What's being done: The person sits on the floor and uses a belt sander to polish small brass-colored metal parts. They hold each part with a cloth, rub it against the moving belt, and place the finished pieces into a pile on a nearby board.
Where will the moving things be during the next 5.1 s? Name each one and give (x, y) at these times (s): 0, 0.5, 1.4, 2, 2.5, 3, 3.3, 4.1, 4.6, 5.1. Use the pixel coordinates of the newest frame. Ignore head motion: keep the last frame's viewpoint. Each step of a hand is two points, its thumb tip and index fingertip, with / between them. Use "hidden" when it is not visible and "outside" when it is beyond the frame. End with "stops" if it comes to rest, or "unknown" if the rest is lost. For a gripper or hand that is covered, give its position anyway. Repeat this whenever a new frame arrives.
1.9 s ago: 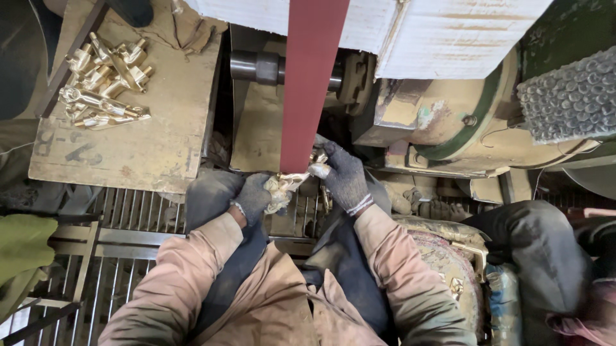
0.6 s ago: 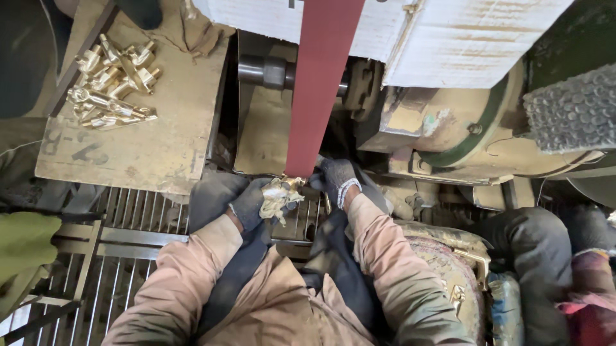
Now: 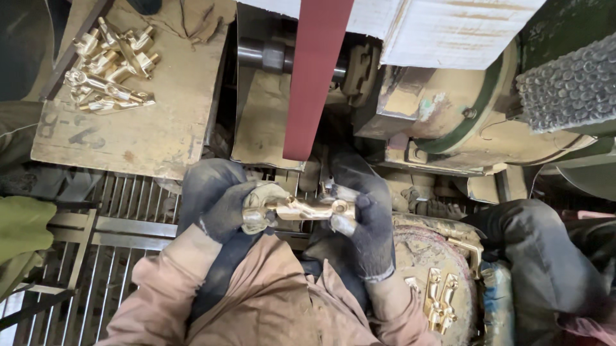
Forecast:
brass faucet-shaped part: (306, 209) (289, 203) (284, 161) (282, 163) (284, 164) (280, 164) (283, 167) (284, 164) (285, 165) (291, 202)
dirty beige cloth rag: (258, 207) (249, 194) (254, 170) (251, 171) (253, 171) (253, 172) (251, 181) (256, 174) (260, 178) (250, 215)
left hand: (272, 220)/(283, 199) (255, 206)/(266, 180) (268, 153)/(272, 146) (264, 159)/(270, 145) (261, 155)/(269, 149) (263, 144)/(274, 150) (260, 162)/(269, 158) (265, 159)/(268, 153) (265, 157)/(272, 158) (261, 213)/(266, 191)
right hand: (333, 219)/(335, 192) (321, 225)/(321, 197) (313, 156)/(305, 160) (313, 166)/(310, 168) (309, 171)/(305, 160) (305, 172)/(302, 170) (309, 175)/(307, 175) (311, 158)/(304, 158) (314, 156)/(306, 162) (325, 208)/(325, 187)

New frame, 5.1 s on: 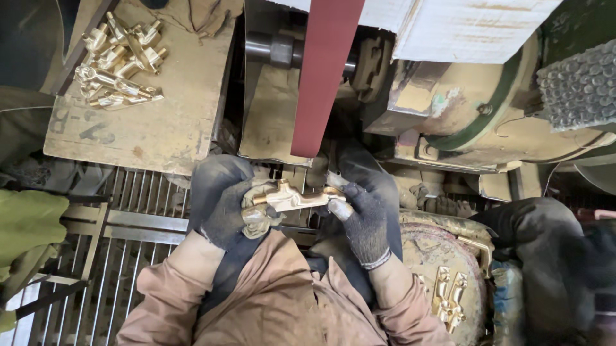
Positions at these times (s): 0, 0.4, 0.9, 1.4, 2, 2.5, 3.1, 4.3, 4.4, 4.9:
brass faucet-shaped part: (299, 199) (318, 219) (335, 208) (332, 220) (309, 214) (294, 186) (292, 160) (313, 212) (321, 221) (315, 258)
dirty beige cloth rag: (258, 211) (284, 234) (283, 225) (273, 241) (263, 227) (255, 197) (263, 172) (269, 228) (282, 242) (272, 242)
left hand: (269, 209)/(274, 187) (299, 262)/(302, 222) (295, 245)/(294, 208) (286, 239)/(299, 221) (274, 222)/(283, 202) (258, 199)/(272, 175) (272, 154)/(278, 148) (278, 236)/(286, 202) (296, 261)/(299, 224) (289, 239)/(298, 224)
right hand: (334, 205)/(334, 184) (345, 210)/(318, 202) (349, 211)/(333, 188) (364, 225)/(354, 173) (349, 224)/(337, 190) (336, 187)/(325, 174) (318, 154)/(309, 154) (351, 213)/(342, 181) (353, 210)/(327, 204) (315, 246)/(302, 239)

